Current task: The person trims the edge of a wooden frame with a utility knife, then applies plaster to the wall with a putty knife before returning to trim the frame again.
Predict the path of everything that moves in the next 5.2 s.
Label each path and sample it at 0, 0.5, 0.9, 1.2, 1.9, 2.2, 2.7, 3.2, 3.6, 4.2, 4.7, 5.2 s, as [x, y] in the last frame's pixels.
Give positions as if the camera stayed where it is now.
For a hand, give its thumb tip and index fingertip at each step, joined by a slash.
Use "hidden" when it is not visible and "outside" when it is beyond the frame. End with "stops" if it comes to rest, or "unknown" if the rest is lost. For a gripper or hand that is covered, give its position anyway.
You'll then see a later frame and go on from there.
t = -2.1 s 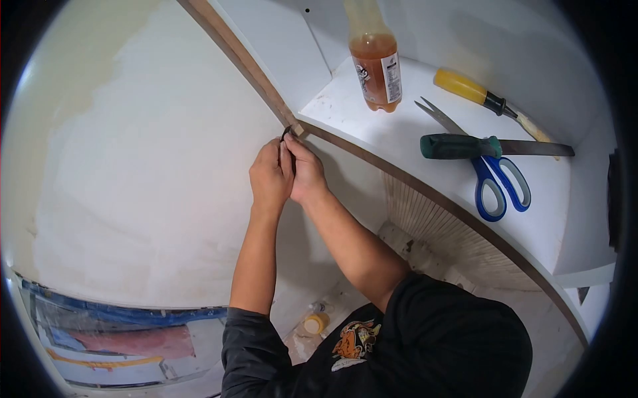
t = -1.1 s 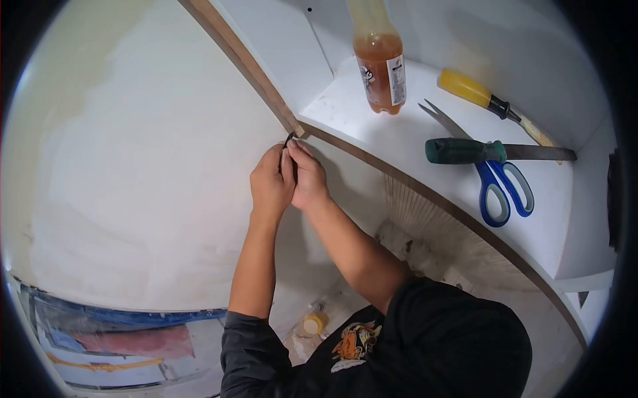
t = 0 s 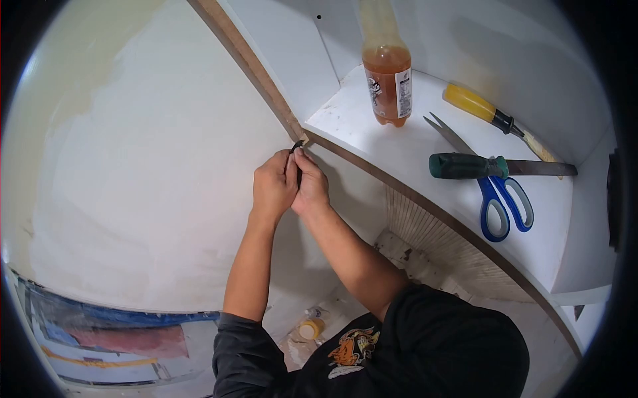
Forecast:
utility knife with dark blade: [292, 151] [300, 209] [337, 304] [338, 324] [336, 325] [334, 336] [327, 316] [327, 317] [336, 315] [346, 295] [334, 296] [299, 272]
left hand: [292, 157]/[291, 155] [299, 213]/[299, 214] [339, 304]/[342, 308] [340, 323]/[343, 324] [340, 326]/[337, 322] [338, 337]/[337, 332] [331, 317]/[332, 314] [333, 316]/[334, 312] [340, 316]/[343, 311] [349, 297]/[353, 292] [336, 297]/[342, 294] [302, 272]/[304, 266]
right hand: [300, 150]/[294, 149] [308, 208]/[301, 204] [307, 145]/[304, 146] [299, 153]/[297, 152] [254, 230]/[253, 222] [260, 234]/[259, 230] [314, 176]/[312, 176] [305, 146]/[299, 148] [311, 157]/[304, 148] [310, 144]/[306, 153] [302, 134]/[306, 150] [299, 135]/[300, 144]

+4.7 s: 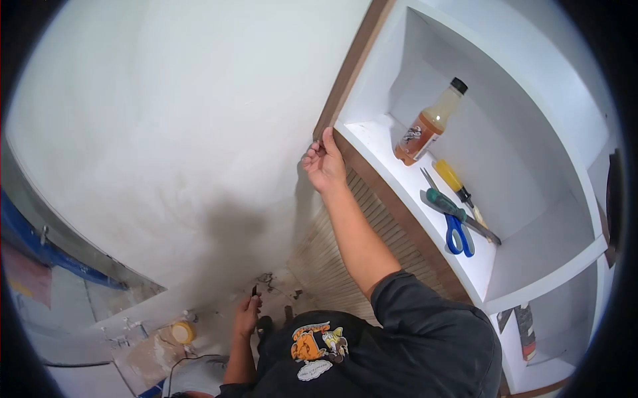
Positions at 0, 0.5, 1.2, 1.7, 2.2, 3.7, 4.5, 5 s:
utility knife with dark blade: [252, 296] [255, 248] [352, 25] outside hidden hidden hidden hidden
left hand: [256, 297]/[260, 296] [260, 248]/[260, 244] [352, 34]/[352, 17] outside unknown
right hand: [330, 128]/[321, 143] [326, 128]/[317, 135] [341, 131]/[329, 135] outside outside outside unknown

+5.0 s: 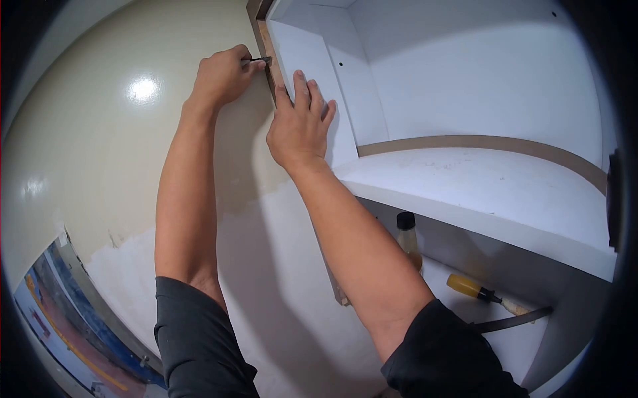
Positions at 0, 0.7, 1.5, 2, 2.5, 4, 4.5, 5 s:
utility knife with dark blade: [252, 61] [253, 59] [250, 54] [248, 53] [249, 359] outside outside outside
left hand: [261, 62]/[244, 64] [260, 61]/[245, 62] [256, 56]/[242, 59] [257, 52]/[243, 54] [259, 369]/[252, 359] outside outside outside

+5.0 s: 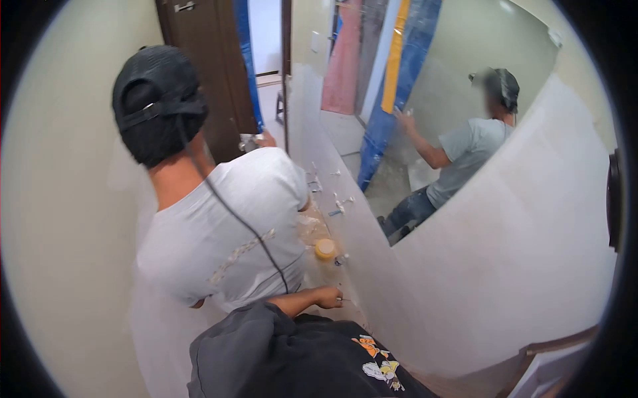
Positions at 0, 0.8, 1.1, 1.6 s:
utility knife with dark blade: [344, 299] [383, 308] [380, 299] [406, 298]
left hand: [342, 307]/[338, 301] [380, 311]/[380, 306] [377, 304]/[376, 298] [404, 303]/[403, 298]

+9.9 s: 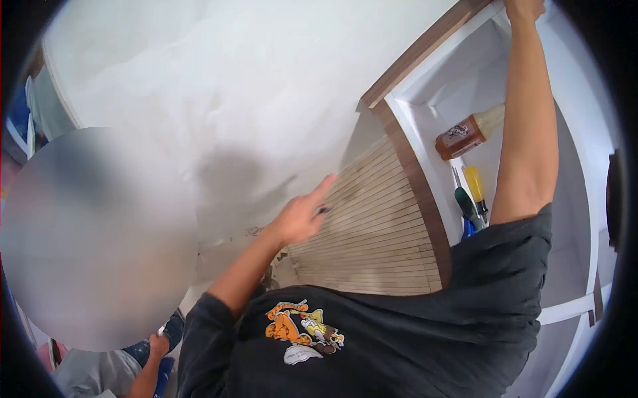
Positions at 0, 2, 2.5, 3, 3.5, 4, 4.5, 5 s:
utility knife with dark blade: [320, 211] hidden hidden hidden [266, 266] [259, 266] stops

